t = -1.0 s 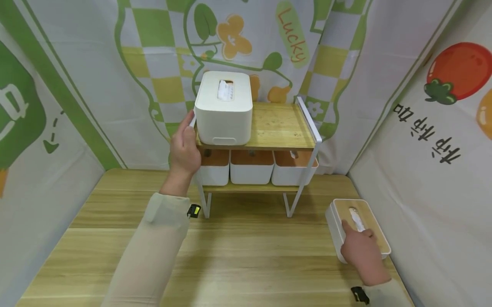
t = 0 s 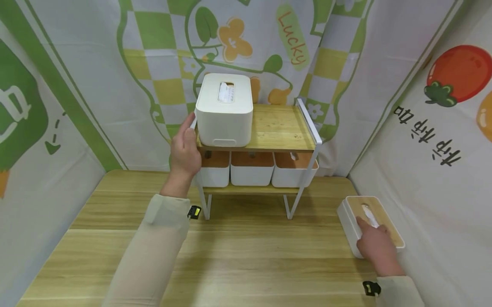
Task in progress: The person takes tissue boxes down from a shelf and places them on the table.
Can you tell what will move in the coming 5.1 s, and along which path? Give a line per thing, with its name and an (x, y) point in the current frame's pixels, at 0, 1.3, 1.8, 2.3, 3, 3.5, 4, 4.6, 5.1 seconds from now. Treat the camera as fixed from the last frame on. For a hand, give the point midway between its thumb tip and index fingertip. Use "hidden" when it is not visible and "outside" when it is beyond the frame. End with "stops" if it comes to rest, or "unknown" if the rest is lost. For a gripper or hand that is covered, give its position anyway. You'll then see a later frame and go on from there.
white tissue box with bamboo lid: (371, 225) (373, 225) (374, 225) (381, 230) stops
all-white tissue box: (224, 108) (224, 108) (224, 108) (224, 108) (224, 108) (224, 109) (226, 112) (230, 116) (233, 120)
right hand: (353, 226) (355, 225) (349, 218) (323, 184) (251, 155) (233, 128) (232, 124) (229, 128) (228, 131)

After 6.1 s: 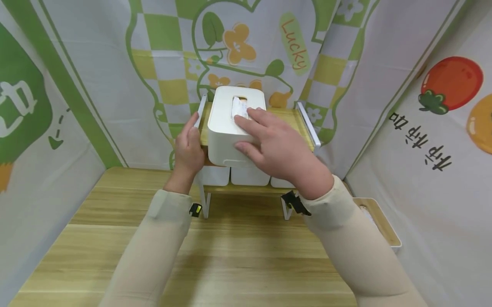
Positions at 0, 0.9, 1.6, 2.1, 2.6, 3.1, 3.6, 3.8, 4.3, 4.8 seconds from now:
all-white tissue box: (237, 125) (239, 125) (239, 128) (238, 128) (238, 129) (236, 133) (246, 128) (249, 131) (260, 151) (260, 188)
right hand: (230, 134) (266, 140) (253, 138) (251, 135) (250, 136) (248, 139) (255, 136) (258, 137) (269, 165) (269, 193)

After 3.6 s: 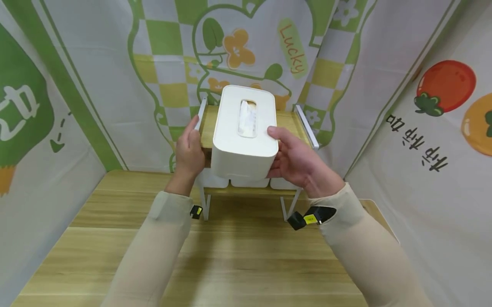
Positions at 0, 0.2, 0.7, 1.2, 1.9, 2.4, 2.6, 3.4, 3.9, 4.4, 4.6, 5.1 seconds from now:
all-white tissue box: (245, 130) (249, 133) (259, 152) (260, 189) (272, 230) (281, 245) (284, 246) (291, 247) stops
right hand: (255, 138) (257, 139) (268, 166) (268, 194) (279, 228) (288, 243) (291, 246) (294, 249) (295, 249) (297, 247) (301, 244) (281, 242)

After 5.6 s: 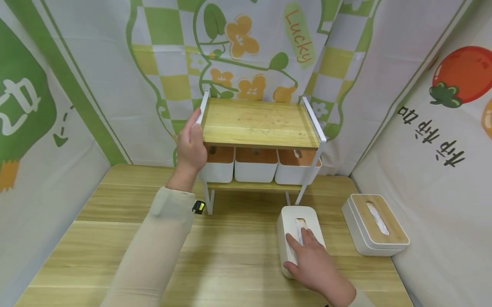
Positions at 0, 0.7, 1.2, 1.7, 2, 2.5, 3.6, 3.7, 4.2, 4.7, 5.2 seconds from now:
all-white tissue box: (301, 241) (321, 237) (330, 230) (337, 226) (340, 225) (342, 224) (342, 223) (341, 223) (332, 228) stops
right hand: (279, 247) (300, 244) (307, 236) (315, 231) (317, 230) (320, 228) (322, 228) (322, 228) (314, 198) (311, 154) (309, 135)

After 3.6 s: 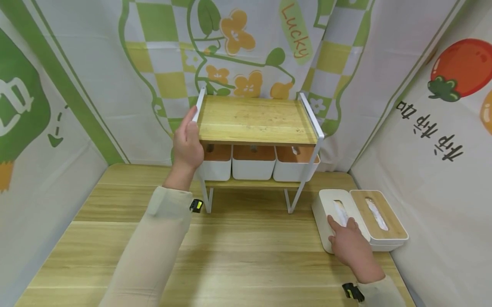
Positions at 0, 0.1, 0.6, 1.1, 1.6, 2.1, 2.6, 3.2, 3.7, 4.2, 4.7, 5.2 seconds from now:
all-white tissue box: (339, 221) (339, 221) (329, 229) stops
left hand: (189, 114) (189, 114) (189, 114) (189, 114) (190, 114) (189, 114) (189, 113) (187, 113) (188, 114) (204, 129) (248, 174) (256, 166)
right hand: (320, 225) (320, 225) (312, 195) (309, 151) (307, 131) (305, 117) stops

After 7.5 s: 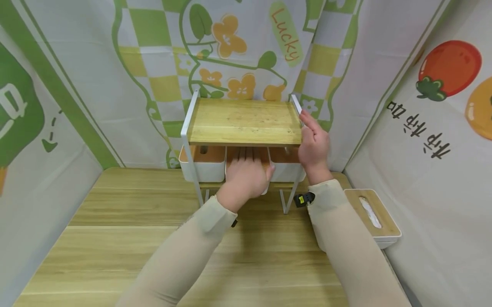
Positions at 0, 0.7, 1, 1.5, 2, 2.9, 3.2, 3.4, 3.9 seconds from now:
white tissue box with orange wooden lid: (248, 170) (248, 172) (249, 174) (249, 174) (249, 175) (248, 177) (248, 177) (249, 178) (251, 180)
left hand: (258, 171) (259, 174) (258, 167) (250, 167) (214, 181) (223, 186) (223, 182) (225, 184) (227, 186)

